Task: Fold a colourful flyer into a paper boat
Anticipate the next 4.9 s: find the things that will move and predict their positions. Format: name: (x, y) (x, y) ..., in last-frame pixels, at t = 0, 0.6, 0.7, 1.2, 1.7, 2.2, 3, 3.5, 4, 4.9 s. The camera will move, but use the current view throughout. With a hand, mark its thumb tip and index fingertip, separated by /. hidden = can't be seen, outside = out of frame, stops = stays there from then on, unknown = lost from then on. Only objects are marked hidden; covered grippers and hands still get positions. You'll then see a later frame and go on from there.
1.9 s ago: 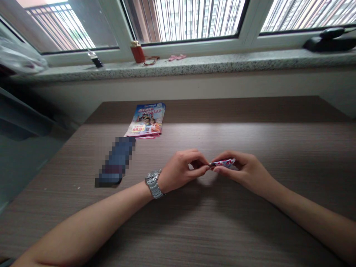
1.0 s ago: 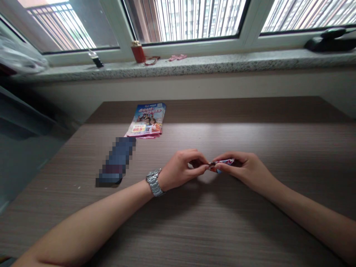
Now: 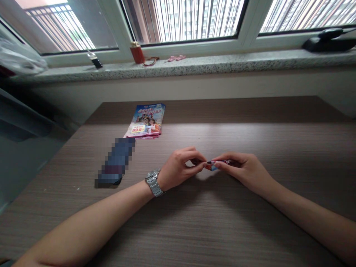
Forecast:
folded colourful flyer: (211, 165) (210, 164) (209, 163) (209, 163) (208, 163) (208, 162) (208, 162) (208, 162) (208, 162) (205, 160)
left hand: (206, 165)/(208, 166) (206, 165)/(206, 166) (204, 163)/(205, 165) (204, 164)/(204, 165) (203, 164)/(203, 166) (202, 164)/(201, 166) (202, 164)/(201, 166) (200, 163)/(201, 165) (201, 164)/(201, 165) (203, 168)/(202, 162)
right hand: (216, 165)/(212, 165) (216, 166)/(211, 161) (217, 163)/(212, 159) (218, 164)/(214, 162) (221, 162)/(218, 161) (222, 163)/(221, 161) (224, 162)/(223, 162) (222, 165)/(221, 163) (223, 164)/(225, 167) (220, 163)/(219, 163)

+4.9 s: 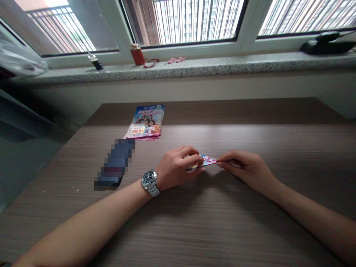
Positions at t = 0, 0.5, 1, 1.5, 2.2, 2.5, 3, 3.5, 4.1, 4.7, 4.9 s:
folded colourful flyer: (205, 161) (205, 166) (207, 165) (208, 166) (209, 168) (210, 165) (210, 160) (212, 157) (211, 154) stops
left hand: (203, 169)/(202, 163) (204, 163)/(206, 160) (204, 163)/(205, 161) (203, 164)/(206, 162) (206, 165)/(208, 162) (207, 163)/(207, 157) (207, 165)/(207, 155) (209, 168)/(207, 149) (203, 163)/(203, 145) (209, 179)/(215, 158) (209, 178)/(213, 159)
right hand: (220, 164)/(219, 164) (221, 166)/(218, 163) (219, 163)/(218, 166) (221, 159)/(221, 169) (217, 165)/(218, 173) (219, 163)/(221, 171) (217, 163)/(215, 168) (216, 162)/(215, 169) (222, 153)/(222, 166) (218, 156)/(216, 144) (212, 170)/(206, 148)

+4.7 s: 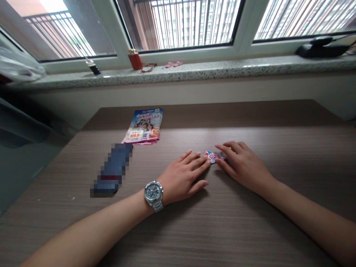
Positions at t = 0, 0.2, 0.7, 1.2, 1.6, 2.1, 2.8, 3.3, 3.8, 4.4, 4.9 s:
folded colourful flyer: (214, 157) (212, 158) (209, 160) (211, 158) (211, 159) (209, 162) (206, 162) (206, 161) (205, 161) (205, 160) (205, 158)
left hand: (208, 185)/(214, 163) (208, 184)/(213, 164) (203, 184)/(207, 165) (203, 186)/(207, 167) (203, 185)/(208, 167) (203, 174)/(207, 162) (201, 169)/(205, 162) (201, 167)/(205, 163) (201, 166)/(204, 162) (197, 163)/(202, 158) (196, 163)/(206, 156)
right hand: (217, 161)/(215, 148) (211, 175)/(205, 152) (211, 175)/(205, 152) (219, 171)/(216, 148) (220, 171)/(218, 147) (217, 177)/(211, 152) (220, 172)/(208, 163) (219, 175)/(206, 166) (218, 178)/(204, 167) (217, 179)/(204, 169) (217, 174)/(206, 164)

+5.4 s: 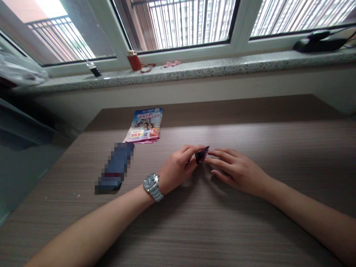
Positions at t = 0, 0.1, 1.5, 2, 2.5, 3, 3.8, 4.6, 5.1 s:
folded colourful flyer: (202, 154) (202, 154) (205, 157) (207, 162) (207, 160) (210, 165) (209, 164) (205, 172) (208, 170)
left hand: (195, 159)/(206, 150) (194, 159)/(206, 148) (204, 161)/(207, 160) (207, 172)/(210, 168) (209, 171)/(209, 163) (206, 169)/(207, 167) (205, 163)/(206, 160) (206, 163)/(205, 167) (206, 165)/(204, 169)
right hand: (216, 172)/(206, 162) (216, 171)/(206, 161) (220, 171)/(212, 163) (213, 167)/(210, 161) (214, 167)/(213, 163) (217, 160)/(214, 161) (216, 163)/(217, 171) (210, 169)/(212, 177) (212, 167)/(210, 172)

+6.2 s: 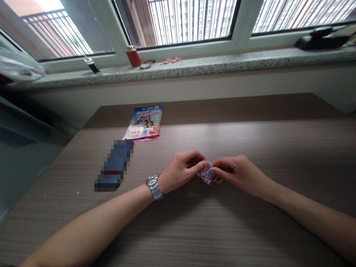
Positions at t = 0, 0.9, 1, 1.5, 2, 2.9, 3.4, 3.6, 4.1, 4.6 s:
folded colourful flyer: (206, 172) (207, 163) (207, 163) (207, 164) (207, 168) (209, 173) (207, 170) (206, 170) (209, 163) (209, 158)
left hand: (209, 165)/(207, 166) (207, 160)/(204, 159) (207, 160)/(204, 160) (207, 161)/(206, 161) (209, 165)/(206, 166) (209, 166)/(207, 169) (208, 163)/(205, 167) (208, 164)/(205, 167) (208, 162)/(208, 158) (208, 163)/(207, 163)
right hand: (210, 172)/(210, 177) (211, 169)/(210, 173) (211, 169)/(210, 173) (210, 169)/(214, 176) (211, 172)/(214, 179) (213, 165)/(213, 169) (212, 167)/(210, 168) (211, 168)/(210, 171) (215, 161)/(214, 165) (215, 159)/(214, 161)

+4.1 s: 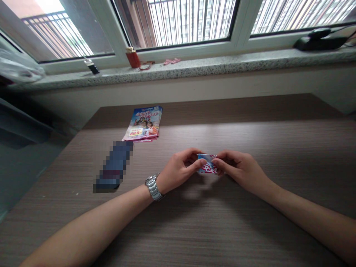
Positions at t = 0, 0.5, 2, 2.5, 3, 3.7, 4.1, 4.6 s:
folded colourful flyer: (208, 164) (208, 159) (208, 167) (207, 165) (206, 156) (207, 161) stops
left hand: (207, 163)/(207, 159) (207, 164)/(207, 164) (206, 166)/(205, 168) (204, 160)/(203, 162) (198, 154)/(195, 153) (196, 161)/(199, 159) (200, 168)/(198, 161) (199, 166)/(196, 163)
right hand: (214, 162)/(213, 166) (214, 159)/(213, 162) (213, 166)/(209, 166) (216, 159)/(211, 158) (220, 153)/(216, 152) (221, 161)/(212, 159) (217, 169)/(211, 166) (219, 166)/(215, 165)

